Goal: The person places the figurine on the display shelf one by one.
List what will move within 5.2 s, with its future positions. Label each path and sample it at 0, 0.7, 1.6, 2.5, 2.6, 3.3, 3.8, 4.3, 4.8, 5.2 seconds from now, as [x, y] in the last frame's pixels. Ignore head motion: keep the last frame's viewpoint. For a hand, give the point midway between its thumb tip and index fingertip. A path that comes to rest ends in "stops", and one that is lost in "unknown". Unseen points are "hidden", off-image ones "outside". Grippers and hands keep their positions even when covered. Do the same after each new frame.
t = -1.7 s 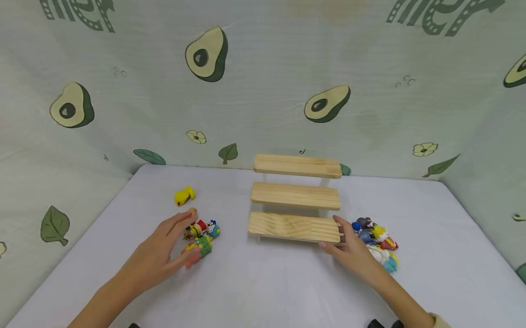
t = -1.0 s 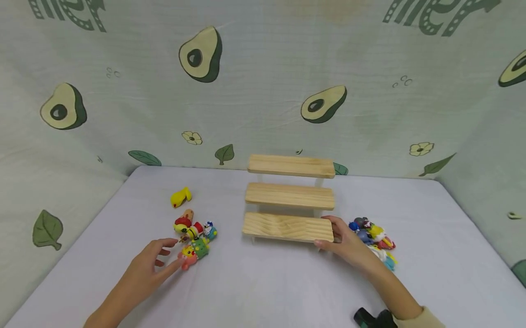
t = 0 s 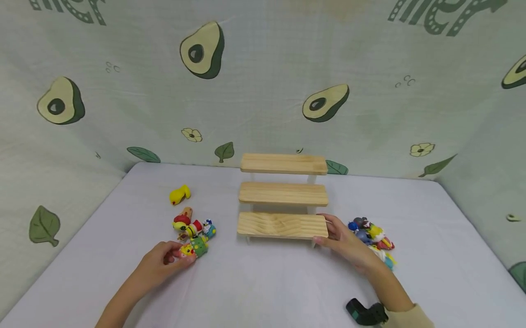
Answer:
pink-hooded Pikachu figurine in green outfit: [192, 250] [191, 250] [189, 247] [237, 221] [243, 218] [279, 209] [296, 213] [304, 219] stops
left hand: [187, 257] [188, 257] [184, 253] [233, 223] [239, 220] [280, 207] [300, 211] [310, 217] [312, 217] [313, 221]

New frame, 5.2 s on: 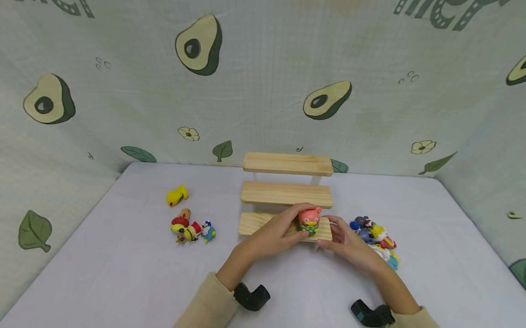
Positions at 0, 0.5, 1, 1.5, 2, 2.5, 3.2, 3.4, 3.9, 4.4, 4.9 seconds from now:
left hand: [315, 222] [315, 221] [317, 220] [316, 222] [313, 220] [319, 225] [317, 225] [312, 225] [277, 222] [226, 214] [208, 224]

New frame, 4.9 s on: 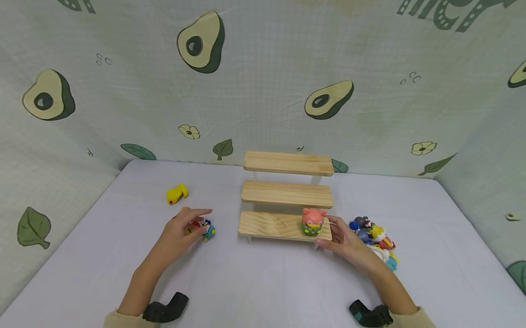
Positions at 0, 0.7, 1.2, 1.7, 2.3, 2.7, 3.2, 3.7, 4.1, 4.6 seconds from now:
small white figurine with teal hat: [209, 231] [212, 230] [214, 232] [214, 232] [219, 232] [216, 220] [236, 213] [257, 216] [272, 217] [282, 219]
left hand: [208, 223] [209, 231] [212, 235] [212, 236] [216, 237] [212, 226] [231, 220] [250, 223] [271, 222] [283, 224]

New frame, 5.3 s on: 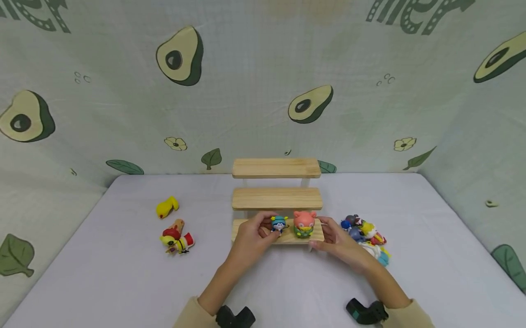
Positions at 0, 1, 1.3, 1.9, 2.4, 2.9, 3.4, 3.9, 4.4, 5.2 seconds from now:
left hand: [281, 229] [282, 228] [282, 228] [281, 228] [281, 228] [275, 228] [249, 213] [206, 200] [181, 205] [168, 232]

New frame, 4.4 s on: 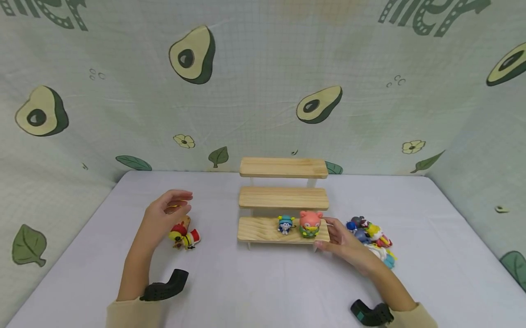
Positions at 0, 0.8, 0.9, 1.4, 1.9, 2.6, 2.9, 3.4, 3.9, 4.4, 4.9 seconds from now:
red and yellow caped figurine: [179, 230] [179, 230] [179, 230] [181, 227] [180, 227] [183, 213] [191, 207] [212, 206] [233, 211] [252, 223] [259, 221]
left hand: [189, 201] [175, 228] [176, 231] [182, 230] [180, 229] [179, 213] [186, 207] [210, 202] [232, 208] [252, 220] [262, 217]

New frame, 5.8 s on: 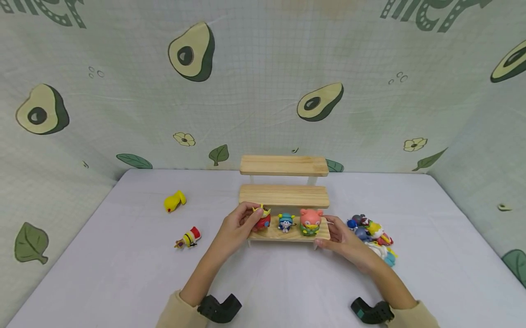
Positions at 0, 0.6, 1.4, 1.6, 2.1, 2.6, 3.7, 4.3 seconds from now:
left hand: [264, 212] [264, 212] [254, 209] [249, 207] [235, 202] [220, 205] [193, 237] [191, 243]

